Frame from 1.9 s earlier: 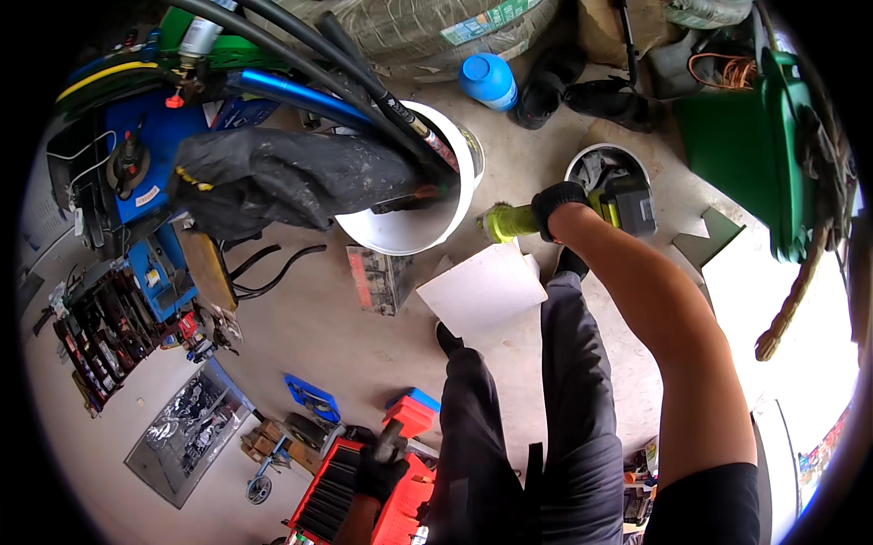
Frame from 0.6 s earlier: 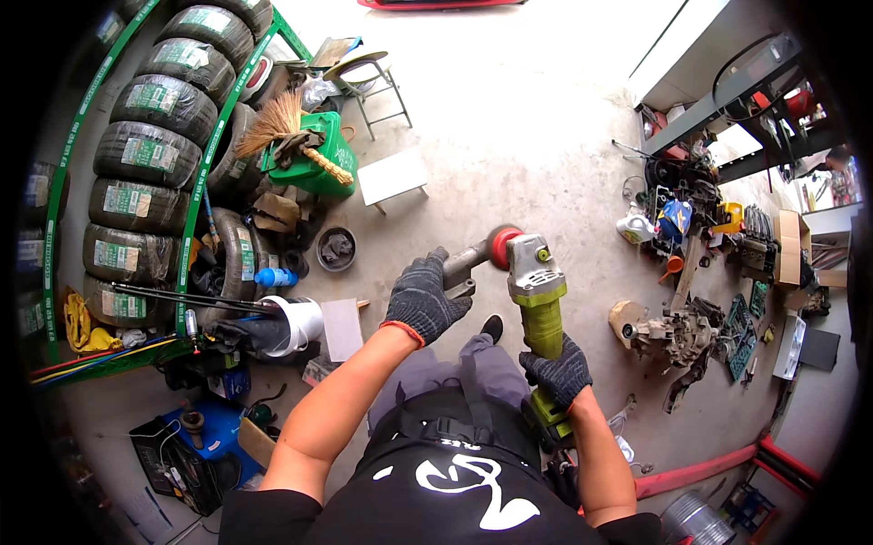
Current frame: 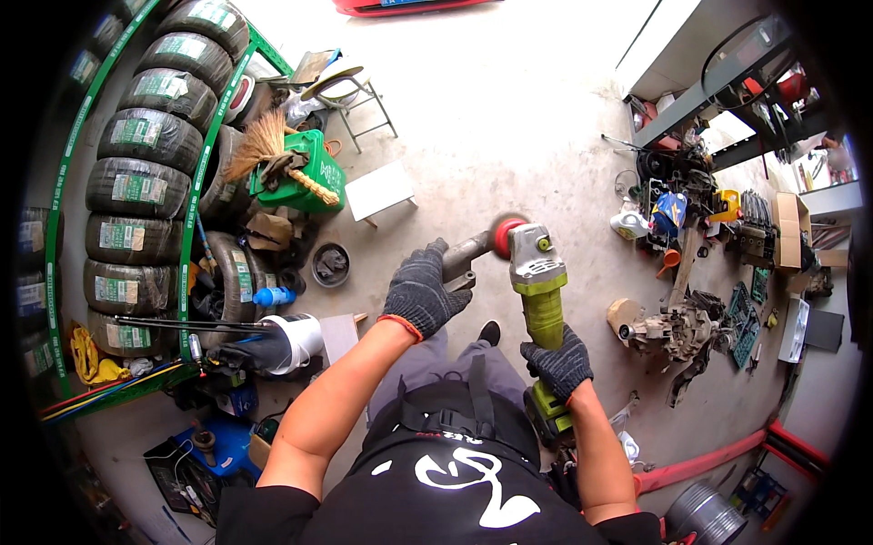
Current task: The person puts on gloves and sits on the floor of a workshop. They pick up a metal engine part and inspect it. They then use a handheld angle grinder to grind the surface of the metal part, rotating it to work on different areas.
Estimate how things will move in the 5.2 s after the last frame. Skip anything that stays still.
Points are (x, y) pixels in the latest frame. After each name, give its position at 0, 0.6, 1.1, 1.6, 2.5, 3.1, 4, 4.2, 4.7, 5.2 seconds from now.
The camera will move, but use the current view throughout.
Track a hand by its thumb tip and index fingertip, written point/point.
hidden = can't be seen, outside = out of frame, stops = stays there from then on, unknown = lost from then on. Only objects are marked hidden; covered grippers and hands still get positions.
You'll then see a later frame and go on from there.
green cordless angle grinder: (542, 302) (533, 312) (538, 324) (540, 327) (548, 328) (564, 330) (566, 333) (561, 335) (566, 334) (569, 336)
metal engine part with pipe and flange: (461, 262) (454, 269) (459, 267) (467, 269) (484, 291) (501, 306) (511, 298) (510, 293) (508, 290) (515, 294)
left hand: (465, 293)/(444, 249) (465, 303)/(437, 257) (476, 300)/(442, 265) (483, 299)/(452, 271) (492, 279)/(492, 295) (510, 284)/(515, 306) (533, 310)/(511, 311) (533, 308)/(501, 296) (525, 322)/(485, 274) (527, 329)/(494, 273)
right hand: (525, 346)/(535, 337) (518, 350)/(526, 345) (523, 362)/(535, 352) (528, 366)/(540, 353) (539, 361)/(554, 347) (553, 365)/(568, 352) (554, 367)/(568, 355) stops

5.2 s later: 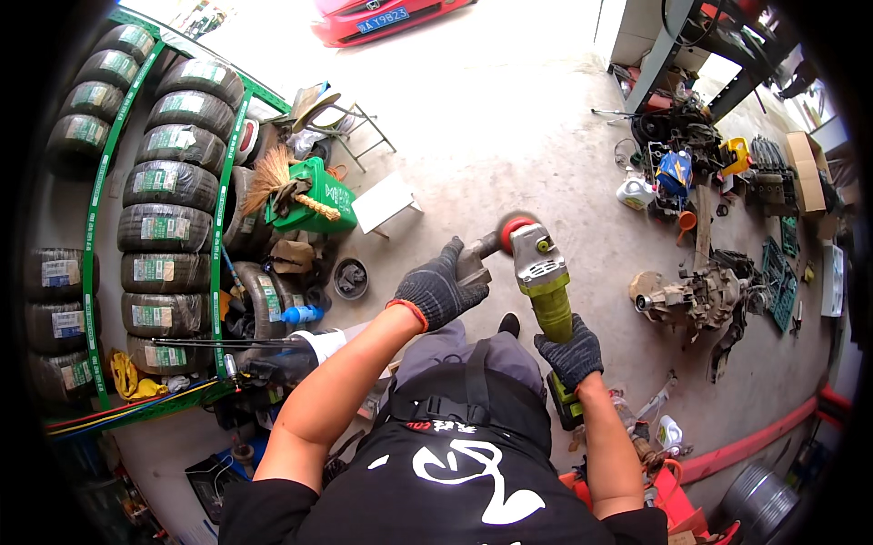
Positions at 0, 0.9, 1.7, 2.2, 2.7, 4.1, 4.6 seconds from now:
green cordless angle grinder: (548, 301) (593, 336) (646, 389) (666, 427) (700, 441) (741, 477) (771, 485)
metal engine part with pipe and flange: (472, 260) (569, 251) (670, 325) (712, 366) (739, 379) (782, 408) (795, 388)
left hand: (485, 292)/(452, 245) (544, 277)/(565, 233) (647, 326)/(674, 307) (715, 361)/(712, 367) (744, 383)/(734, 380) (776, 406)/(791, 398) (799, 387)/(793, 395)
right hand: (538, 338)/(556, 325) (564, 360)/(586, 363) (619, 403)/(628, 407) (647, 431)/(648, 436) (689, 438)/(685, 449) (735, 470)/(733, 472) (767, 480)/(766, 476)

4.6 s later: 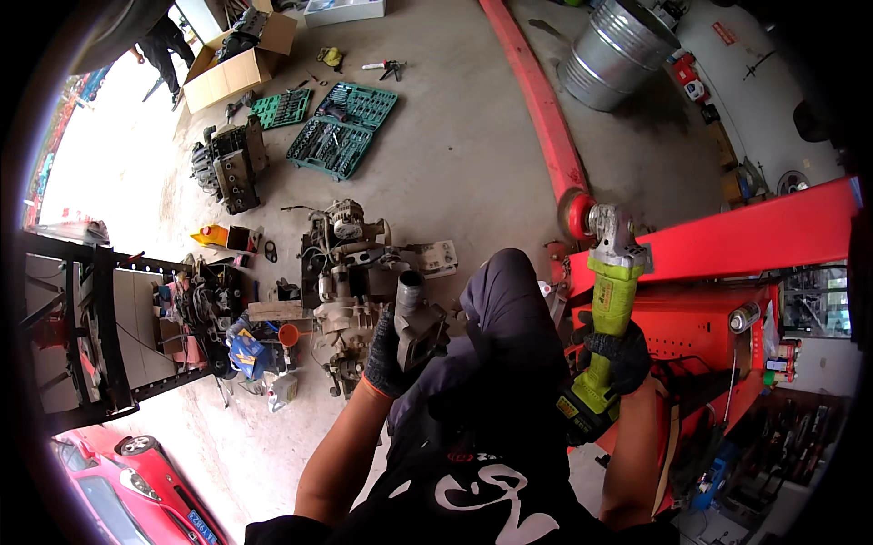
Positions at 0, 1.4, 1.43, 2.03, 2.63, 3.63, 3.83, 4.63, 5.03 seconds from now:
green cordless angle grinder: (612, 293) (518, 45) (514, 40) outside (384, 11) (377, 30) stops
metal engine part with pipe and flange: (416, 322) (441, 40) (438, 38) (399, 6) (367, 29) (356, 45) stops
left hand: (412, 309)/(434, 297) (444, 37)/(437, 44) (442, 35)/(432, 41) (404, 8)/(388, 9) (371, 28)/(360, 35) (360, 44)/(349, 48) stops
right hand: (592, 340)/(587, 317) (519, 50)/(519, 53) (514, 44)/(515, 48) outside (392, 8)/(391, 8) (384, 28)/(383, 29) stops

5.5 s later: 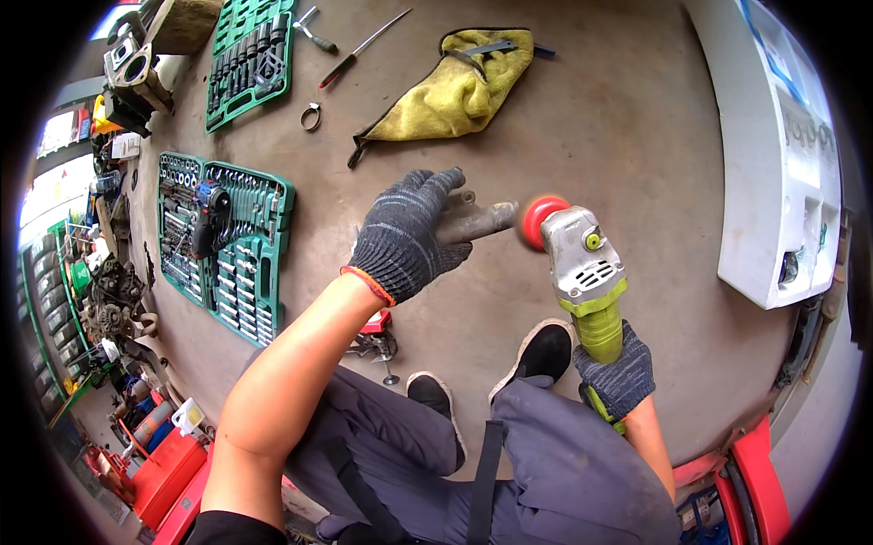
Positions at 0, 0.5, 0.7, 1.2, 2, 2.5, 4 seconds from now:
metal engine part with pipe and flange: (471, 221) (475, 226) (474, 226) (464, 215) (468, 212) (488, 216) (479, 236)
left hand: (457, 241)/(458, 175) (458, 245)/(472, 181) (458, 244)/(473, 185) (461, 234)/(447, 174) (454, 234)/(452, 171) (447, 232)/(476, 198) (480, 263)/(474, 223)

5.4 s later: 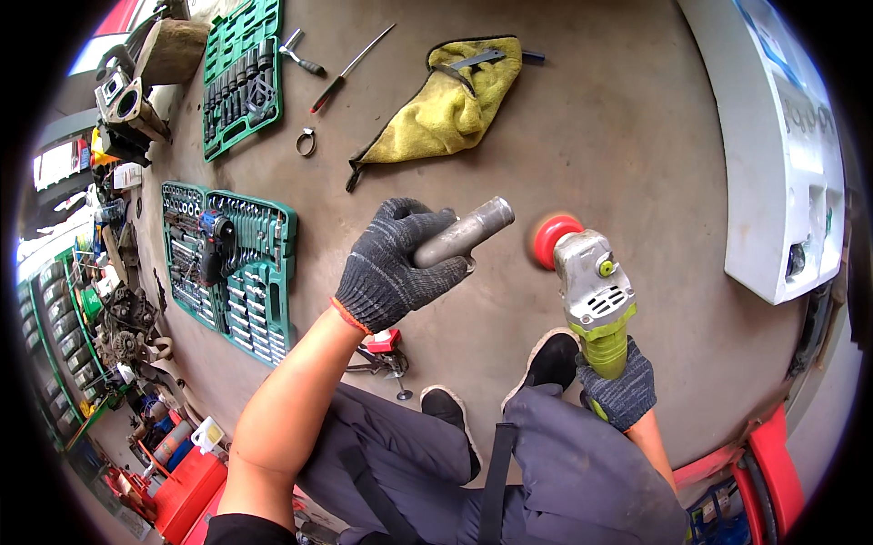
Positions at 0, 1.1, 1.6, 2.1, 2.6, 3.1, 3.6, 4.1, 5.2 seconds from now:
green cordless angle grinder: (603, 328) (590, 336) (596, 323) (587, 333) (591, 330) (585, 333) (587, 321) (622, 309) (572, 329)
metal engine part with pipe and flange: (460, 238) (462, 261) (462, 263) (455, 271) (446, 268) (448, 264) (446, 269) (467, 269) (475, 271)
left hand: (460, 266)/(448, 220) (468, 272)/(462, 242) (467, 279)/(461, 240) (456, 242)/(477, 262) (446, 241)/(481, 256) (441, 241)/(490, 268) (448, 248)/(489, 258) (488, 267)/(512, 277) (461, 285)/(466, 241)
right hand: (578, 365)/(600, 343) (575, 370)/(595, 348) (577, 361)/(601, 336) (572, 364)/(596, 339) (575, 362)/(600, 337) (572, 363)/(596, 337) (573, 358)/(594, 337) (591, 351)/(607, 339) (567, 368)/(588, 345)

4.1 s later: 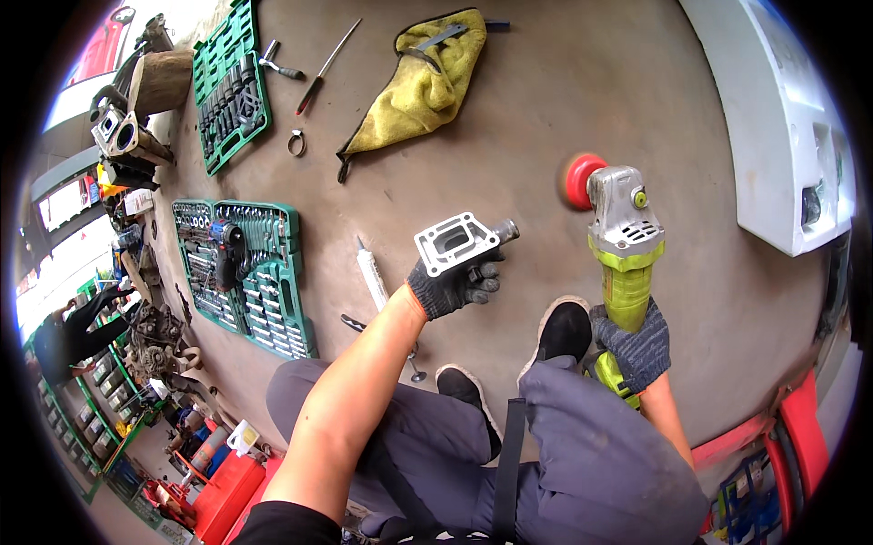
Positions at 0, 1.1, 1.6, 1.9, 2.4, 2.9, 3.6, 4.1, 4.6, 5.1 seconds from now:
green cordless angle grinder: (626, 270) (578, 295) (562, 303) (559, 304) (566, 294) (561, 294) (555, 296) (557, 298) (562, 290) (562, 298)
metal engine part with pipe and flange: (460, 243) (471, 245) (466, 257) (465, 259) (465, 256) (464, 256) (451, 253) (449, 257) (454, 254) (442, 243)
left hand: (480, 238)/(508, 247) (459, 261)/(459, 216) (451, 275)/(458, 230) (451, 275)/(460, 227) (451, 279)/(458, 230) (459, 284)/(462, 233) (437, 272)/(436, 225) (437, 271)/(439, 229) (435, 275)/(446, 224) (428, 266)/(430, 230)
right hand: (596, 316)/(614, 302) (575, 337)/(597, 311) (566, 343)/(586, 311) (562, 341)/(580, 307) (567, 341)/(585, 308) (560, 336)/(580, 305) (558, 333)/(575, 306) (559, 333)/(578, 305) (562, 333)/(581, 307) (560, 340)/(583, 311)

